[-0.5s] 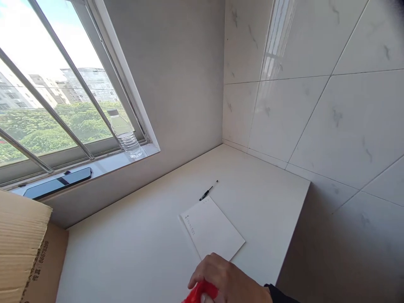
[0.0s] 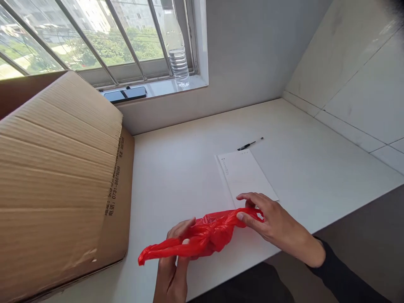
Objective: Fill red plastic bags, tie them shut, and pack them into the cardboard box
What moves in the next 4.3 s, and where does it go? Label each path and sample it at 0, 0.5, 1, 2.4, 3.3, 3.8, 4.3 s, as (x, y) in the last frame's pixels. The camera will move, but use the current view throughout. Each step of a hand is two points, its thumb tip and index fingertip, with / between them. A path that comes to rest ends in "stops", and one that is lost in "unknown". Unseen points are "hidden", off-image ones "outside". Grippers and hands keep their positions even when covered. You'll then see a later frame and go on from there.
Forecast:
red plastic bag: (211, 232) (210, 237) (206, 241) (215, 238) (215, 237) (207, 246) (198, 257)
left hand: (187, 240)/(195, 223) (201, 258)/(196, 227) (177, 246)/(193, 265) (208, 239)/(207, 214) (189, 256)/(186, 233) unknown
right hand: (240, 213)/(237, 203) (242, 213)/(239, 208) (246, 195)/(240, 210) (215, 238)/(208, 213) (222, 237)/(223, 232) unknown

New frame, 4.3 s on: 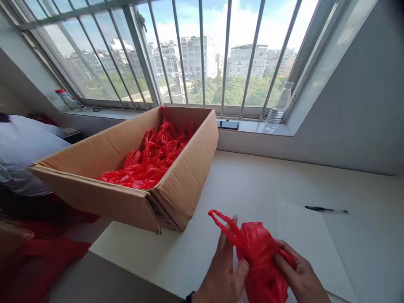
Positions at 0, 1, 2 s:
left hand: (244, 260)/(242, 225) (232, 251)/(237, 248) (232, 243)/(234, 240)
right hand: (267, 246)/(259, 242) (296, 277)/(292, 273) (307, 261)/(305, 267)

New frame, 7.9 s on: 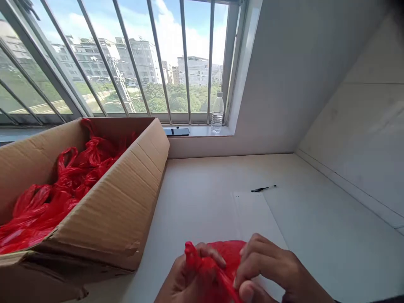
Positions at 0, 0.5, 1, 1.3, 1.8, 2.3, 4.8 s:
black and clear pen: (264, 189) (264, 189) (264, 189) (264, 189) (264, 189) (264, 189) (268, 179)
black pen cap: (256, 190) (256, 190) (256, 190) (256, 190) (256, 190) (256, 190) (259, 181)

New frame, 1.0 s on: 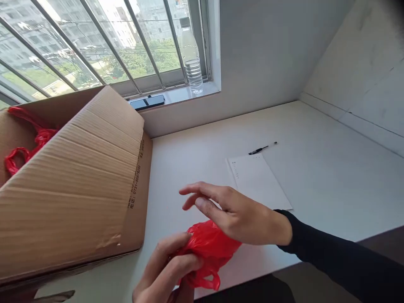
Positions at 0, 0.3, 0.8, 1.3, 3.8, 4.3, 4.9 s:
red plastic bag: (211, 248) (211, 256) (209, 244) (214, 238) hidden hidden hidden
black and clear pen: (263, 148) (263, 148) (263, 148) (263, 148) (260, 139) (244, 190) (259, 156)
black pen cap: (254, 152) (254, 152) (254, 152) (254, 152) (250, 144) (230, 198) (238, 212)
left hand: (183, 256)/(198, 267) (183, 257)/(199, 259) (187, 256)/(197, 257) (180, 274)/(188, 277) unknown
right hand: (197, 210)/(175, 202) (201, 231)/(186, 232) (203, 217)/(203, 224) (234, 212)/(223, 203) (260, 146)/(256, 147) (245, 197)/(240, 200) (252, 165)/(248, 170)

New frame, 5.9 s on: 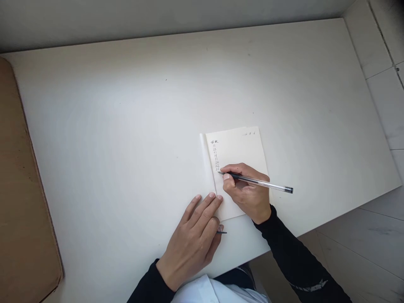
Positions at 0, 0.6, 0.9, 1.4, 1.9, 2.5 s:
black and clear pen: (256, 181) (256, 182) (260, 182) (259, 181) (274, 189) (253, 216)
black pen cap: (221, 231) (222, 231) (222, 231) (222, 230) (210, 229) (225, 248)
left hand: (214, 227)/(220, 229) (213, 227)/(219, 230) (214, 226)/(219, 229) (214, 226)/(220, 229) (211, 230)/(217, 229) (223, 238)/(231, 225)
right hand: (228, 176)/(221, 173) (229, 177)/(221, 175) (230, 176)/(223, 176) (230, 177)/(224, 176) (241, 184)/(237, 182) (229, 227)/(218, 237)

